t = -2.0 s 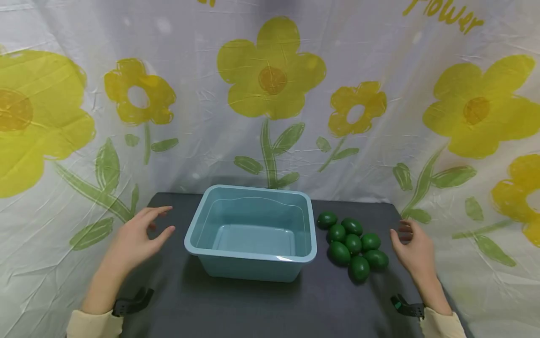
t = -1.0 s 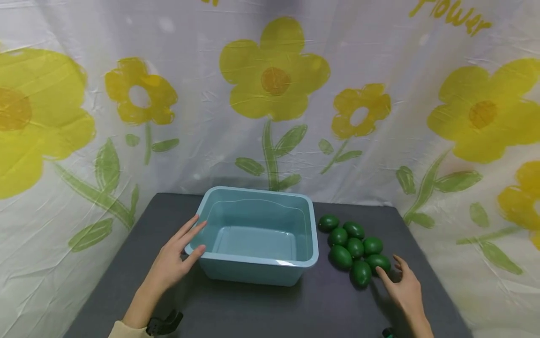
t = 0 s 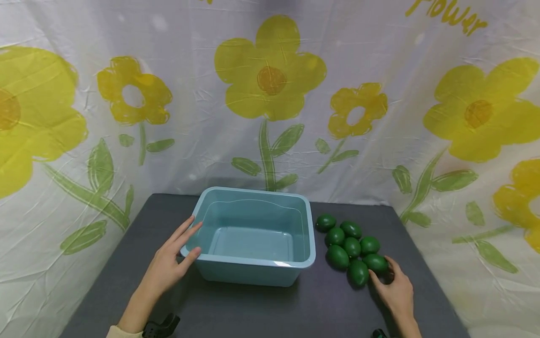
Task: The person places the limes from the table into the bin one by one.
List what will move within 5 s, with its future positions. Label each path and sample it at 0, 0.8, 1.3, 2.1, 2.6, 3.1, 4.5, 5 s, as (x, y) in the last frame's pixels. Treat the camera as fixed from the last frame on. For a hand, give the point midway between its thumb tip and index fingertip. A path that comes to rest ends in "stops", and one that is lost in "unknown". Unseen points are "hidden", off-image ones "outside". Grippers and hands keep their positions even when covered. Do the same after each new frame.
green lime: (375, 263) (377, 262) (382, 253) (374, 233) (360, 225) (339, 217) (300, 217) (296, 213)
right hand: (372, 263) (372, 262) (377, 252) (369, 233) (355, 224) (335, 217) (297, 217) (292, 212)

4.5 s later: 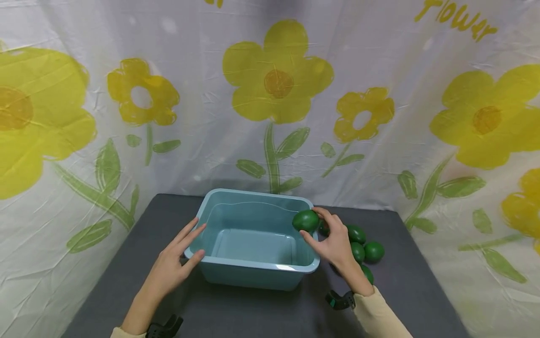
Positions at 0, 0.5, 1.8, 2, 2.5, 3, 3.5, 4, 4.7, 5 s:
green lime: (306, 221) (302, 217) (223, 242) stops
green lime: (362, 278) (362, 278) (362, 278) (362, 278) (362, 278) (362, 278) (364, 277) (365, 277) (367, 267) (365, 259)
right hand: (302, 220) (297, 215) (341, 229) (347, 236) (351, 248) (351, 264) (354, 269) (353, 272) (358, 262) (356, 254)

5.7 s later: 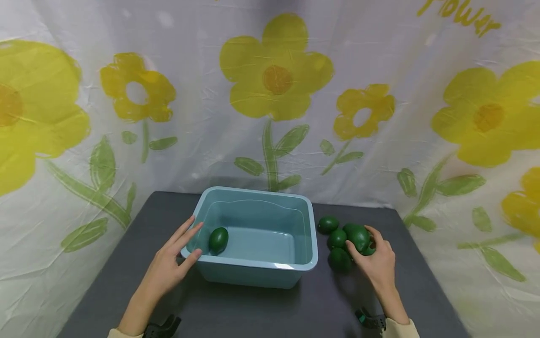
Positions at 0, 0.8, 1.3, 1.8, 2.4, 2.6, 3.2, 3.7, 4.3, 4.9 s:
green lime: (359, 238) (345, 230) (339, 225) (332, 221) (319, 218) (315, 218) (305, 219) (296, 229) (249, 231) (249, 231)
right hand: (352, 235) (338, 226) (331, 220) (324, 217) (311, 214) (307, 215) (297, 216) (296, 217) (321, 216) (350, 228)

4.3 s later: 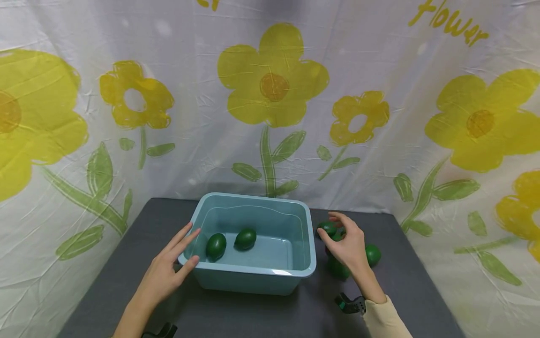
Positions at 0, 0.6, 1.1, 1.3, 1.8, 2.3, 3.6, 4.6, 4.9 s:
green lime: (338, 268) (338, 268) (338, 268) (338, 268) (338, 266) (339, 266) (339, 248) (336, 224) (335, 218)
right hand: (319, 221) (347, 233) (342, 250) (339, 256) (333, 265) (334, 265) (338, 248) (333, 224) (333, 219)

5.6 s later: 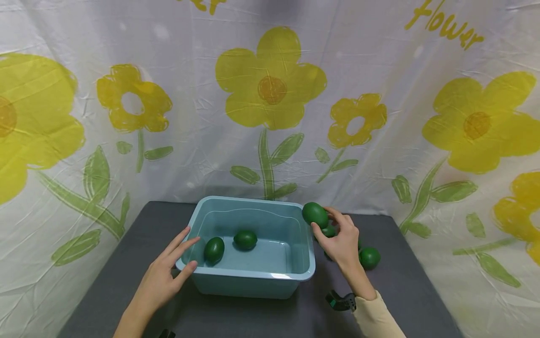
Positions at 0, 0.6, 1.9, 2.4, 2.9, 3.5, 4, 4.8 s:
green lime: (316, 215) (301, 220) (263, 245) stops
right hand: (312, 216) (298, 220) (314, 221) (337, 229) (345, 246) (347, 256) (344, 254) (345, 251)

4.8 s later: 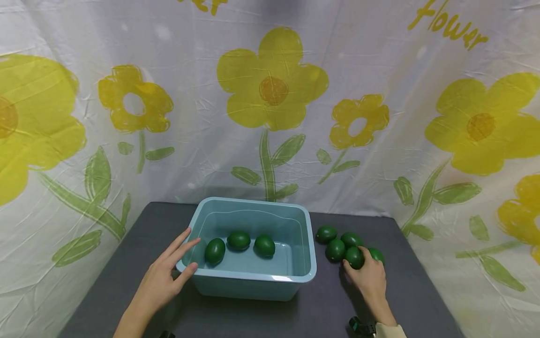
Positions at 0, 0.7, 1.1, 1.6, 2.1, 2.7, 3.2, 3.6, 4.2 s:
green lime: (354, 257) (359, 244) (360, 234) (354, 227) (340, 221) (317, 220) (302, 223) (298, 223) (256, 264)
right hand: (347, 253) (351, 240) (352, 232) (346, 225) (333, 219) (311, 217) (295, 221) stops

